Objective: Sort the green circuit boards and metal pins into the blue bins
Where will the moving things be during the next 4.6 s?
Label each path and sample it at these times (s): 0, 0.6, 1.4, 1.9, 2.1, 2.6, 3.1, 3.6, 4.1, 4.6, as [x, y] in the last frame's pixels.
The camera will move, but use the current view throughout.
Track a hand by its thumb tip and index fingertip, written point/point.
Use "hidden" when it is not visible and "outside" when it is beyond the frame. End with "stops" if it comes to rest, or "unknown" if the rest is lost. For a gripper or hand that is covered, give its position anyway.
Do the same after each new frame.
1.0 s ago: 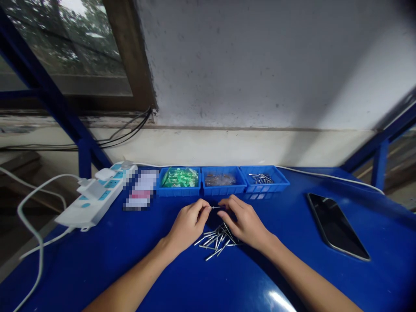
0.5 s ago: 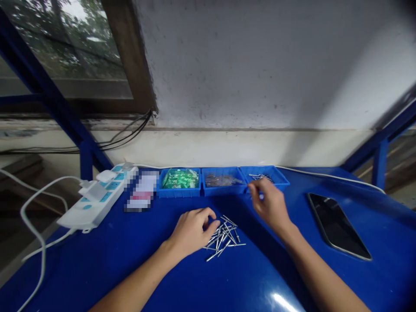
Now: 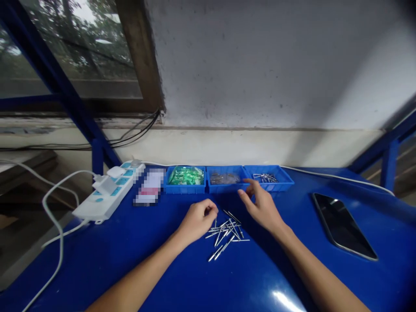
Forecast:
metal pin: [216, 218] [219, 203] [221, 206] hidden hidden hidden hidden hidden hidden hidden
metal pin: hidden hidden hidden hidden [215, 218] [219, 209] [220, 210] [221, 206] stops
left hand: [217, 210]/[218, 215] [215, 201]/[214, 201] [216, 206]/[215, 212] [215, 219]/[215, 219] [210, 214]/[211, 214] [213, 207]/[214, 210] [214, 211]/[217, 214] [217, 209]/[219, 208] [214, 203]/[216, 209] [215, 204]/[218, 209]
right hand: [240, 192]/[242, 182] [227, 206]/[224, 207] [227, 210]/[225, 209] [266, 177]/[274, 167] [245, 190]/[247, 178] [226, 210]/[223, 208] [226, 211]/[221, 213] [229, 207]/[226, 210] stops

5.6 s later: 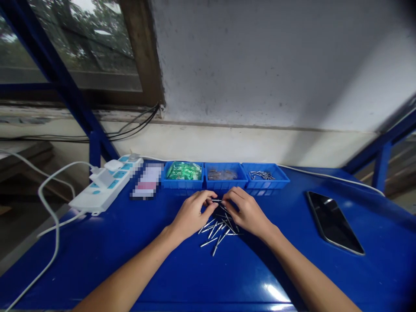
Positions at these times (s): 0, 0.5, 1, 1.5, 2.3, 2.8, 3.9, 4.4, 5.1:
metal pin: hidden hidden hidden hidden hidden [198, 217] [215, 210] hidden hidden
pile of metal pins: [218, 228] [218, 228] [218, 228] [226, 224] [213, 215] [216, 212] [225, 209] stops
left hand: [215, 203]/[217, 200] [212, 199]/[213, 205] [215, 201]/[215, 205] [231, 259]/[232, 211] [207, 203]/[211, 204] [199, 218]/[198, 214] [212, 209]/[210, 213] [214, 223]/[201, 218] [212, 209]/[213, 211]
right hand: [225, 202]/[223, 204] [225, 203]/[222, 202] [231, 201]/[229, 201] [243, 223]/[245, 187] [213, 220]/[214, 212] [217, 216]/[214, 208] [221, 213]/[216, 212] [261, 176]/[264, 166] [223, 213]/[218, 212]

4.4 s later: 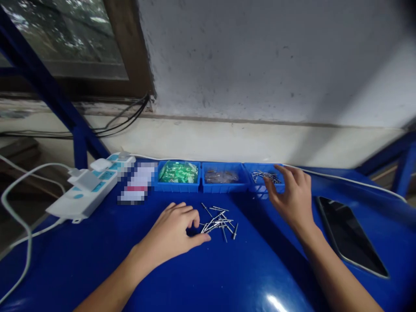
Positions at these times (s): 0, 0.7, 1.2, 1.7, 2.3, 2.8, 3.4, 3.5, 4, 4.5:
metal pin: hidden [213, 226] [214, 219] [215, 216] hidden hidden hidden hidden hidden hidden
metal pin: hidden hidden hidden hidden [205, 221] [214, 223] [261, 196] hidden hidden hidden
left hand: [210, 238]/[196, 231] [208, 221]/[209, 223] [206, 217]/[210, 222] [206, 214]/[207, 217] [195, 217]/[195, 224] [207, 218]/[207, 228] [206, 229]/[204, 227] [204, 237]/[203, 230] [202, 219]/[205, 227] [208, 220]/[208, 226]
right hand: [267, 182]/[270, 170] [221, 227]/[215, 225] [221, 222]/[218, 224] [224, 221]/[221, 221] [252, 192]/[257, 177] [222, 223]/[220, 224] [259, 197]/[257, 195] [273, 182]/[276, 176] [219, 228]/[213, 218] [222, 227]/[219, 223]

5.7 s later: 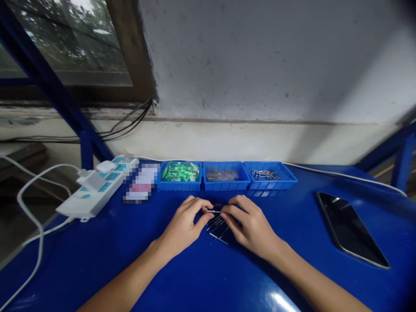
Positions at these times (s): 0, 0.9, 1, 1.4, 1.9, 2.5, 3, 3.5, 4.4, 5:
left hand: [210, 212]/[212, 212] [214, 221]/[214, 227] [209, 210]/[208, 220] [211, 214]/[213, 214] [213, 207]/[217, 203] [212, 205]/[212, 210] [215, 211]/[215, 213] [217, 211]/[218, 210] [217, 203]/[219, 209] [220, 204]/[221, 208]
right hand: [226, 215]/[221, 214] [238, 201]/[238, 192] [219, 223]/[218, 212] [224, 217]/[222, 217] [258, 181]/[267, 168] [224, 211]/[222, 212] [229, 208]/[230, 210] [249, 187]/[248, 180] [231, 208]/[227, 209] [246, 191]/[245, 186]

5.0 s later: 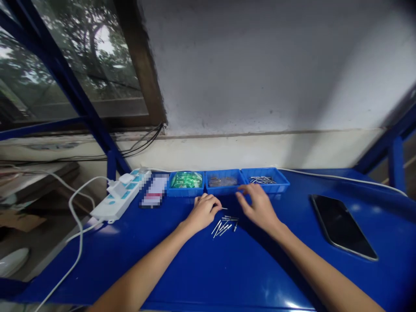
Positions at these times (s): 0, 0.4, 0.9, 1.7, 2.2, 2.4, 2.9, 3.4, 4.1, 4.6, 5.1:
metal pin: hidden hidden hidden [210, 219] [218, 207] [221, 207] hidden hidden hidden hidden hidden
metal pin: hidden hidden hidden [212, 231] [212, 231] [212, 231] [210, 230] [217, 208] hidden hidden hidden
left hand: [219, 206]/[220, 210] [214, 200]/[216, 200] [217, 203]/[218, 207] [207, 216]/[210, 217] [214, 205]/[216, 203] [215, 206]/[217, 206] [210, 225]/[215, 228] [214, 204]/[215, 212] [219, 226]/[218, 223] [214, 207]/[217, 210] [216, 204]/[218, 209]
right hand: [239, 194]/[239, 190] [225, 206]/[223, 206] [224, 208]/[223, 208] [228, 203]/[228, 196] [225, 208]/[224, 209] [226, 206]/[225, 209] [260, 181]/[264, 179] [223, 211]/[220, 210] [259, 182]/[263, 177] [222, 211]/[221, 208] [225, 210]/[222, 210]

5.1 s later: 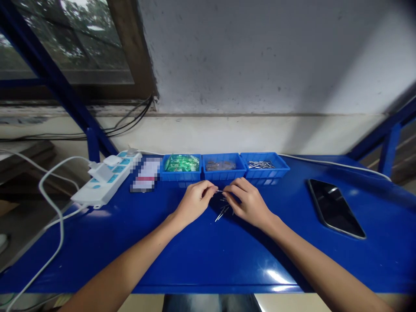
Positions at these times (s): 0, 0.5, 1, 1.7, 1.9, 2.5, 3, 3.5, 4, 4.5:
metal pin: hidden [219, 202] [222, 190] hidden hidden hidden hidden hidden hidden hidden
metal pin: hidden [222, 212] [222, 212] [225, 212] [223, 207] [220, 199] [253, 166] hidden hidden hidden
metal pin: hidden hidden hidden hidden hidden hidden [226, 204] [222, 192] stops
left hand: [216, 187]/[218, 193] [215, 200]/[216, 204] [218, 191]/[219, 189] [226, 213]/[226, 215] [220, 204]/[223, 206] [215, 196]/[215, 201] [222, 196]/[221, 194] [217, 191]/[216, 199] [217, 189]/[218, 194] [218, 189]/[218, 198]
right hand: [226, 194]/[223, 194] [253, 172]/[254, 166] [228, 192]/[226, 193] [262, 167]/[265, 161] [235, 185]/[233, 178] [225, 201]/[223, 194] [251, 172]/[250, 172] [228, 193]/[226, 190] [229, 190]/[229, 194] [228, 193]/[226, 194]

